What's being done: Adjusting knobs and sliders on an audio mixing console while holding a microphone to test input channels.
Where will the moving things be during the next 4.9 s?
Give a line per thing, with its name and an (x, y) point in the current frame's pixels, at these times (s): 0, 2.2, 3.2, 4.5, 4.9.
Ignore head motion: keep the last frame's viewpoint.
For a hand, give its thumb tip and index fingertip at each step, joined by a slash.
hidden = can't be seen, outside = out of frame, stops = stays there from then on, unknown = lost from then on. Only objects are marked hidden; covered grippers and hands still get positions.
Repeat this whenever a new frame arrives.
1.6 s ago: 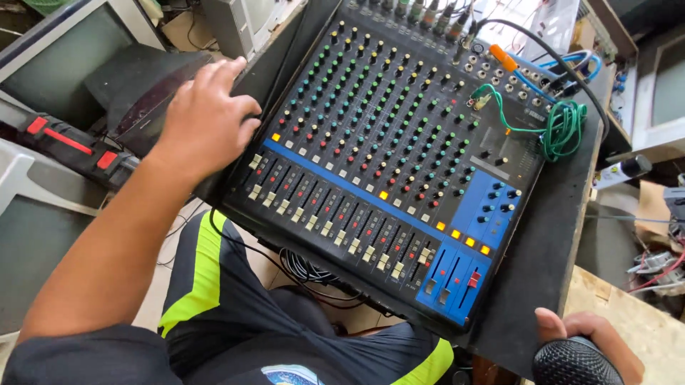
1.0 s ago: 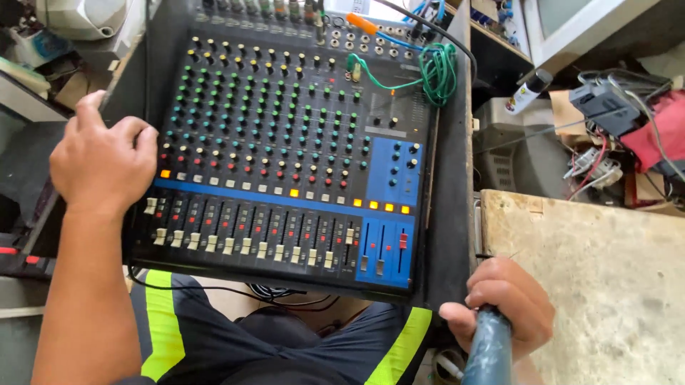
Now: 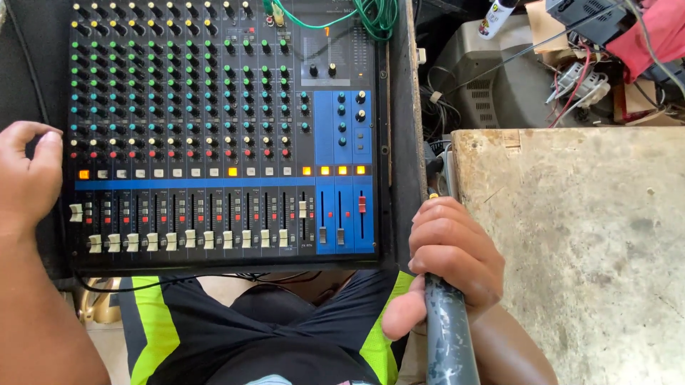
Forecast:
dark handheld microphone: (447, 315) (469, 329) (468, 328) (456, 317) (459, 323)
left hand: (51, 136)/(57, 136) (61, 137)/(46, 138) (299, 69)/(299, 62) (309, 59)/(303, 62) (293, 58)/(301, 57)
right hand: (394, 336)/(418, 269) (416, 344)/(435, 272) (420, 344)/(432, 275) (404, 328)/(422, 267) (406, 340)/(424, 272)

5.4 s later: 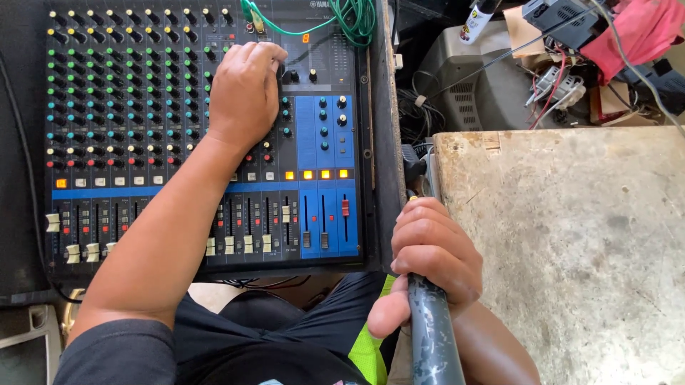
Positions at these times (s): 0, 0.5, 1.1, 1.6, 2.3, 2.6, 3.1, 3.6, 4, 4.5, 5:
dark handheld microphone: (430, 315) (429, 315) (429, 316) (427, 313) (427, 313) (426, 311) (427, 293) (425, 263) (423, 261) (421, 255) (412, 249)
right hand: (380, 332)/(399, 270) (382, 331)/(399, 269) (381, 332)/(399, 269) (376, 328)/(397, 268) (376, 330)/(399, 265) (376, 325)/(396, 267) (378, 285)/(403, 251) (380, 255)/(406, 233) (376, 251)/(402, 233) (375, 237)/(401, 231) (367, 223)/(394, 227)

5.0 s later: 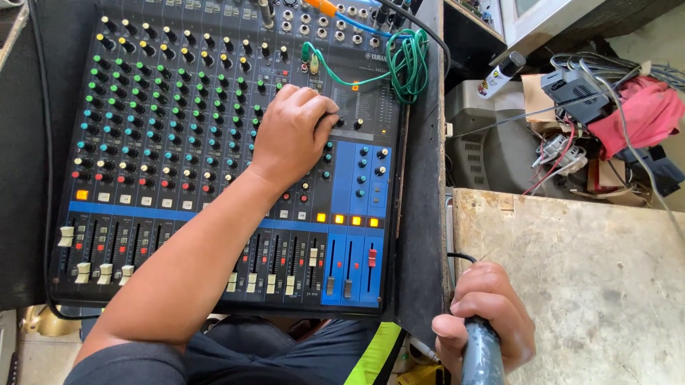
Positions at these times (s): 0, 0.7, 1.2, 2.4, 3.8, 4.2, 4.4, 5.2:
dark handheld microphone: (483, 349) (504, 373) (506, 384) (507, 384) outside (505, 384) (505, 384) (502, 375)
left hand: (335, 114)/(332, 115) (346, 120)/(337, 116) (346, 120)/(341, 110) (353, 123)/(347, 110) (366, 128)/(360, 114) (365, 126)/(362, 116) (367, 126)/(359, 118) (352, 122)/(346, 109)
right hand: (443, 318)/(454, 314) (460, 365)/(468, 322) (462, 378)/(470, 330) (468, 378)/(469, 332) (469, 380)/(469, 332) (468, 378)/(469, 331) (466, 379)/(469, 331) (461, 353)/(466, 320)

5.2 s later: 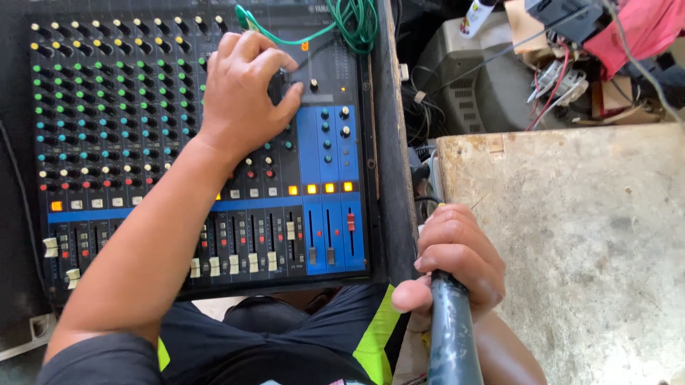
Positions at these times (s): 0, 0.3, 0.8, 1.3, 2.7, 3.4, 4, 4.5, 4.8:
dark handheld microphone: (452, 314) (468, 282) (456, 244) (449, 242) (444, 242) (424, 260) (437, 289) (453, 321) (454, 320)
left hand: (300, 85)/(289, 71) (277, 94)/(267, 71) (276, 95)/(270, 71) (279, 101)/(288, 82) (294, 85)/(280, 87) (267, 85)/(267, 68) (274, 88)/(279, 74) stops
right hand: (401, 299)/(422, 267) (422, 242)/(423, 247) (440, 233)/(428, 245) (430, 236)/(420, 242) (420, 234)/(415, 243) (378, 238)/(403, 242) (386, 270)/(411, 252) (399, 330)/(419, 270) (406, 328)/(421, 275)

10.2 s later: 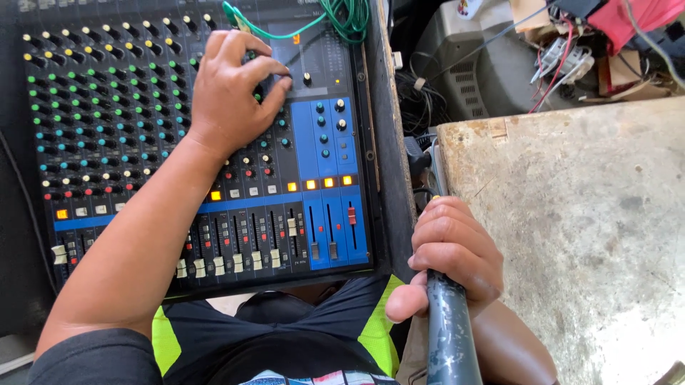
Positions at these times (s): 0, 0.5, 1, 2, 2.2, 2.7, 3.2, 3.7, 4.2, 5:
left hand: (289, 76)/(280, 72) (292, 79)/(287, 74) (293, 77)/(283, 69) (266, 59)/(276, 55) (265, 59)/(276, 54) (265, 59)/(276, 55) (267, 61)/(277, 56) (270, 63)/(277, 57) (293, 77)/(281, 66) (294, 79)/(286, 74)
right hand: (395, 312)/(418, 266) (396, 314)/(416, 267) (397, 320)/(416, 266) stops

